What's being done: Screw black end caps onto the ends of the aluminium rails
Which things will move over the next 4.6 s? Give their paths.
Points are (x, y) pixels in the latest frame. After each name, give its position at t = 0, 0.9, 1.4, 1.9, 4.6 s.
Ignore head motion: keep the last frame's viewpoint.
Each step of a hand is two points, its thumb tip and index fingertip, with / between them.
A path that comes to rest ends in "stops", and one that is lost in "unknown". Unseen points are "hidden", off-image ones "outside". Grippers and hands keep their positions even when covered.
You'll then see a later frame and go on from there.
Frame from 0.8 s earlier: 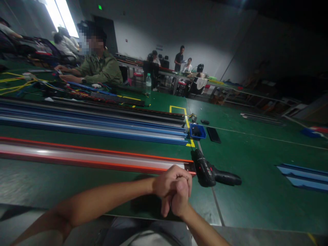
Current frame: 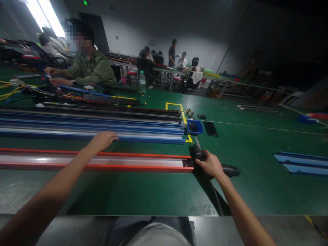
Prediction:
black cordless drill: (211, 165) (218, 165) stops
red aluminium rail: (95, 162) (89, 162) (87, 164) (101, 165) (101, 165)
blue aluminium rail: (90, 136) (90, 136) (90, 136) (69, 147) (99, 149)
left hand: (118, 138)/(118, 139) (100, 144)/(97, 140) (86, 153)/(83, 154) (87, 141)/(83, 138) unknown
right hand: (197, 158)/(201, 153) (159, 163)/(164, 152) (163, 175)/(168, 158) (166, 148)/(170, 139) (169, 134)/(174, 127)

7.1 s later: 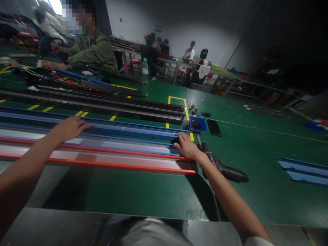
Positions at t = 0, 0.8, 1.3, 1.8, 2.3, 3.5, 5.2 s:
black aluminium rail: (93, 108) (93, 108) (93, 108) (94, 105) (94, 107) (94, 114) (96, 124)
left hand: (87, 126)/(88, 127) (91, 126)/(85, 130) (85, 130)/(89, 126) (106, 112)/(102, 108) (107, 113)/(103, 109) (105, 115)/(101, 115) (104, 115)/(96, 122)
right hand: (173, 143)/(178, 133) (176, 144)/(179, 143) (178, 149)/(177, 143) (172, 126)/(175, 116) (171, 126)/(175, 118) (171, 130)/(178, 123) (178, 136)/(179, 134)

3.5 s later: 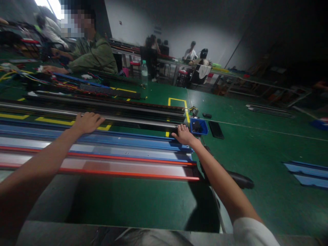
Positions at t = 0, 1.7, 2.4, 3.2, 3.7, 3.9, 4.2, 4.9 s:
black aluminium rail: (92, 118) (95, 128) (95, 128) (99, 132) stops
black aluminium rail: (107, 109) (107, 109) (107, 109) (107, 109) (104, 113) (103, 113) (102, 115) (101, 117)
left hand: (104, 120)/(99, 119) (102, 120)/(94, 126) (100, 113)/(93, 120) (119, 112)/(115, 110) (117, 114)/(114, 114) (117, 114)/(114, 114) (115, 116)/(113, 116) (110, 117)/(111, 117)
right hand: (171, 133)/(179, 125) (178, 140)/(179, 138) (180, 136)/(183, 138) (173, 122)/(177, 116) (174, 124)/(178, 118) (174, 125)/(178, 118) (174, 126)/(179, 120) (175, 127)/(178, 121)

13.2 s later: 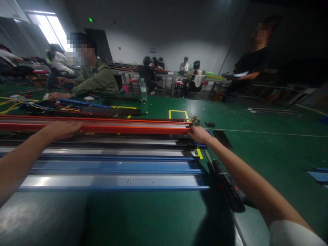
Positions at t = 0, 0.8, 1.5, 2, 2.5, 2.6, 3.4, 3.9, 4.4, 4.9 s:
red aluminium rail: (96, 126) (104, 127) (103, 128) (100, 127) (97, 126) (95, 129) (102, 124) (87, 129) stops
left hand: (72, 129)/(81, 125) (81, 132)/(88, 127) (86, 132)/(93, 130) (92, 130)/(95, 131) (95, 133)/(95, 134) (97, 133)/(96, 133) unknown
right hand: (188, 132)/(191, 132) (184, 134)/(188, 134) (182, 133)/(188, 135) (183, 136)/(186, 135) (182, 137)/(183, 133) unknown

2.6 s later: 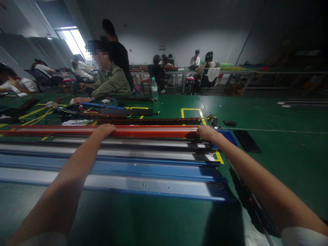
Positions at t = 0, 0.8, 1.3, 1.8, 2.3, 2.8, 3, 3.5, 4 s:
red aluminium rail: (111, 131) (116, 129) (102, 135) stops
black aluminium rail: (126, 143) (126, 143) (126, 143) (122, 144) (121, 144) (121, 144) (118, 144) (111, 139) (99, 149)

